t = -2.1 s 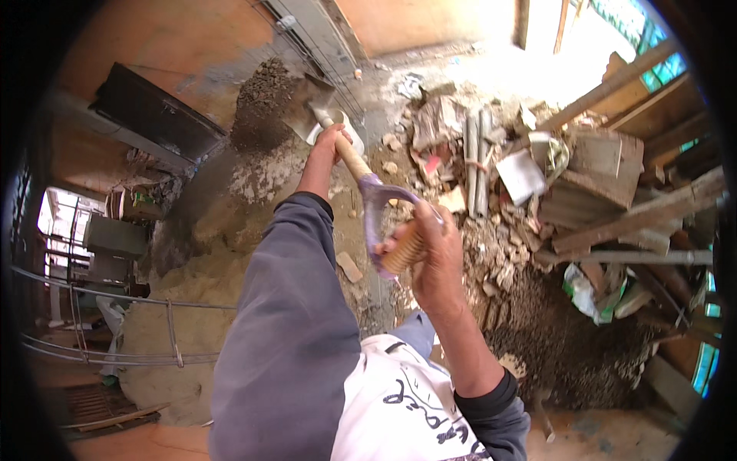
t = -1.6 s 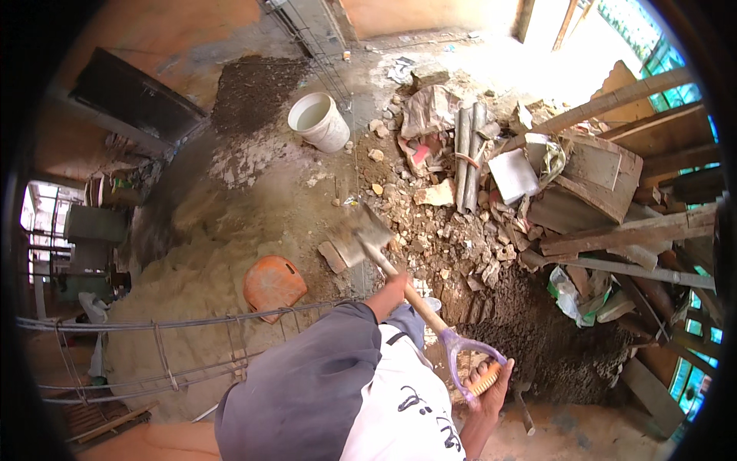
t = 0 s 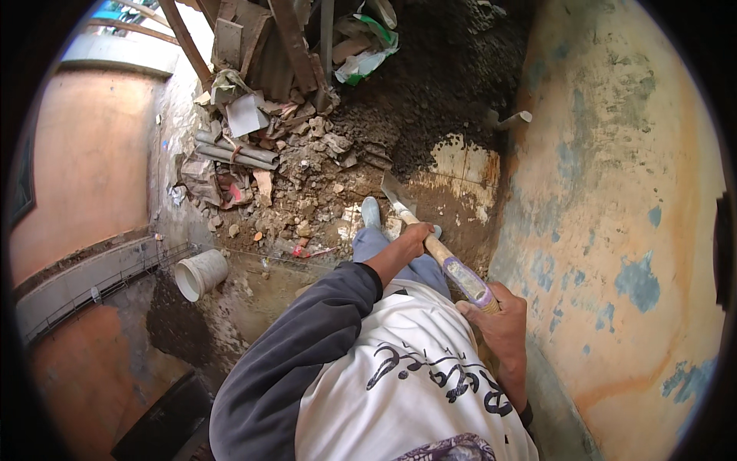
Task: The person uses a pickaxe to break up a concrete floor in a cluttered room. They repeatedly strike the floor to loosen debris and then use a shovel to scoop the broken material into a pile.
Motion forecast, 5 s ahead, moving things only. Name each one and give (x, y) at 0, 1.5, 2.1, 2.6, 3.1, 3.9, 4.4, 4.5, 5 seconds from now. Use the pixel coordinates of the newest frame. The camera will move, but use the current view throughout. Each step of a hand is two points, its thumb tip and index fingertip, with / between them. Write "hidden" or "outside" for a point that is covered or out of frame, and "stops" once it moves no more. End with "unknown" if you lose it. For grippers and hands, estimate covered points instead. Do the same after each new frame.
shovel with wooden shaft and purple D-handle: (434, 245) (394, 189) (426, 190) (405, 191) (421, 185) (413, 215) (407, 217) (412, 221) (415, 220)
left hand: (433, 229)/(430, 230) (387, 170)/(386, 175) (440, 190)/(437, 195) (402, 174)/(396, 178) (433, 182)/(425, 187) (421, 219)/(417, 220) (405, 204)/(406, 207) (411, 205)/(411, 209) (411, 206)/(411, 208)
right hand: (459, 306)/(475, 297) (456, 259)/(464, 254) (493, 295)/(497, 288) (472, 259)/(470, 257) (503, 283)/(499, 283) (502, 292)/(498, 292) (472, 250)/(469, 256) (476, 251)/(472, 258) (478, 260)/(476, 265)

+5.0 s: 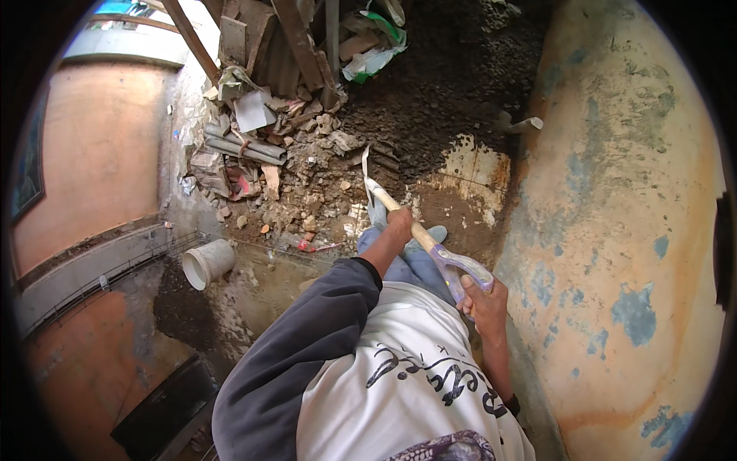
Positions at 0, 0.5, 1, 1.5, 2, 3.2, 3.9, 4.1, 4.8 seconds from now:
shovel with wooden shaft and purple D-handle: (412, 227) (387, 223) (398, 229) (393, 238) (396, 234) (423, 244) (408, 225) (410, 228) (404, 227)
left hand: (412, 209)/(412, 212) (380, 203)/(379, 209) (401, 213)/(399, 218) (393, 220)/(392, 226) (393, 217)/(393, 220) (431, 234)/(432, 240) (404, 202)/(405, 209) (408, 214)/(406, 218) (413, 222)/(412, 223)
right hand: (468, 277)/(466, 281) (454, 269)/(452, 275) (452, 279)/(452, 287) (438, 277)/(438, 284) (433, 261)/(433, 267) (436, 289)/(442, 289) (438, 260)/(441, 260) (437, 275)/(441, 271) (442, 256)/(441, 258)

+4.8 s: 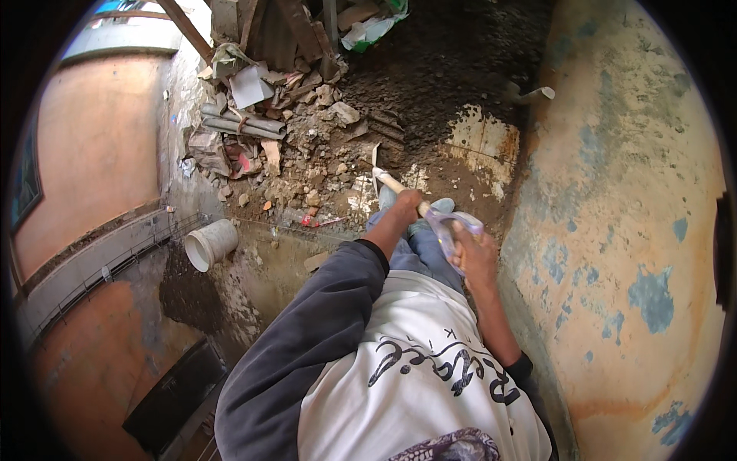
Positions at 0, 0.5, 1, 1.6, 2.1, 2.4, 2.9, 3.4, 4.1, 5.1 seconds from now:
shovel with wooden shaft and purple D-handle: (412, 198) (453, 216) (490, 210) (500, 189) (500, 187) (497, 188) (498, 190) (500, 192) (519, 199) (504, 212)
left hand: (421, 193)/(421, 195) (464, 215)/(463, 223) (368, 195)/(369, 197) (344, 214)/(344, 219) (323, 174)/(324, 176) (332, 168)/(332, 169) (324, 170)/(323, 173) (331, 165)/(331, 167) (347, 165)/(347, 168) (447, 199)/(444, 201)
right hand: (454, 228)/(453, 230) (484, 265)/(488, 262) (497, 241)/(508, 246) (532, 192)/(539, 200) (533, 193)/(539, 202) (523, 198)/(530, 208) (519, 197)/(530, 207) (535, 189)/(535, 211) (550, 178)/(547, 194) (496, 218)/(508, 221)

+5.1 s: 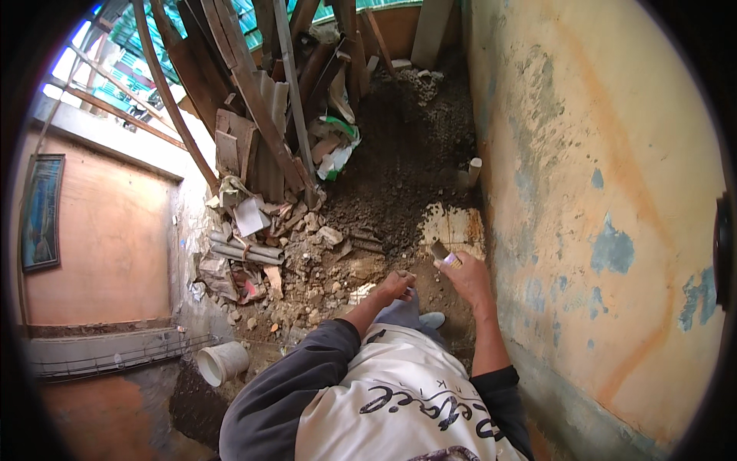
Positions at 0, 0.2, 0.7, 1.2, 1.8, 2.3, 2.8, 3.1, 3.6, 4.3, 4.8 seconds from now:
shovel with wooden shaft and purple D-handle: (447, 258) (451, 255) (448, 240) (473, 231) (489, 270) (463, 267) (447, 289) (420, 256) (413, 227) (419, 266) (415, 231)
left hand: (415, 277)/(415, 281) (426, 267)/(425, 272) (424, 255)/(423, 262) (362, 252)/(369, 246) (395, 228)/(392, 231) (448, 268)/(445, 274) (443, 296)/(440, 299) (420, 266)/(412, 265) (409, 235)/(400, 229) (417, 276)/(407, 271) (411, 239)/(402, 233)
right hand: (440, 264)/(455, 266) (447, 262)/(461, 265) (444, 249)/(459, 252) (462, 233)/(473, 243) (455, 227)/(462, 244) (426, 257)/(437, 262) (422, 340)/(433, 345) (431, 334)/(428, 335) (425, 295)/(419, 296) (434, 333)/(423, 339) (432, 296)/(422, 302)

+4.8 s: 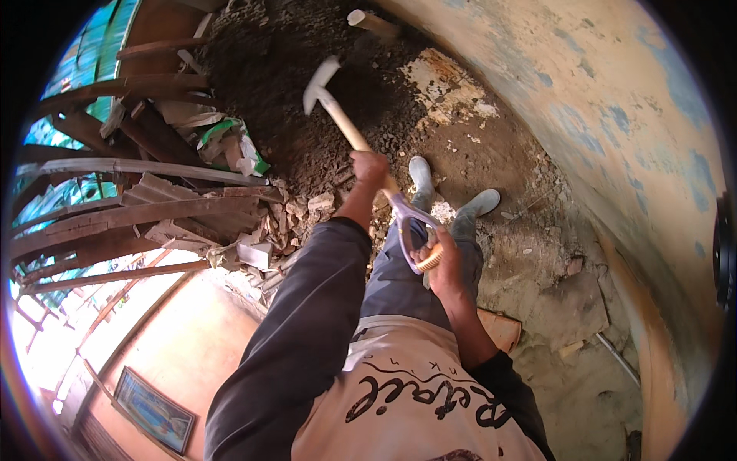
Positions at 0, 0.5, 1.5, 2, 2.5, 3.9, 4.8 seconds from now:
shovel with wooden shaft and purple D-handle: (368, 158) (413, 190) (408, 176) (419, 201) (346, 140) (459, 214) (492, 175)
left hand: (379, 159)/(366, 161) (430, 197)/(421, 194) (418, 193)/(415, 185) (434, 202)/(419, 202) (358, 146)/(346, 141) (454, 193)/(454, 197) (498, 171)/(499, 174)
right hand: (443, 229)/(436, 244) (479, 274)/(473, 287) (476, 257)/(468, 270) (487, 292)/(481, 303) (413, 214)/(407, 227) (554, 303)/(549, 300) (591, 244)/(584, 249)

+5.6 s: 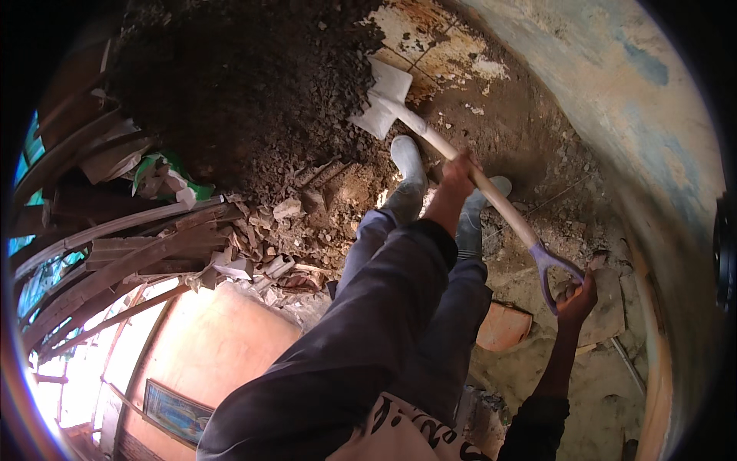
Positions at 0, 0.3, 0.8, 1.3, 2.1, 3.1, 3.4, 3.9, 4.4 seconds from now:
shovel with wooden shaft and purple D-handle: (470, 173) (457, 196) (385, 205) (393, 232) (294, 436) (343, 331) (328, 329) (316, 319) (307, 386)
left hand: (471, 149)/(470, 155) (468, 182)/(467, 186) (395, 176)/(397, 181) (417, 198)/(421, 203) (303, 407)/(306, 408) (318, 317)/(322, 321) (311, 316)/(315, 320) (308, 309)/(313, 313) (302, 292)/(308, 289)
right hand: (590, 270)/(583, 284) (586, 322)/(578, 325) (602, 331)/(586, 344) (667, 368)/(646, 375) outside/(265, 457) (243, 396)/(266, 393) (439, 330)/(463, 323) (410, 358)/(434, 345) outside

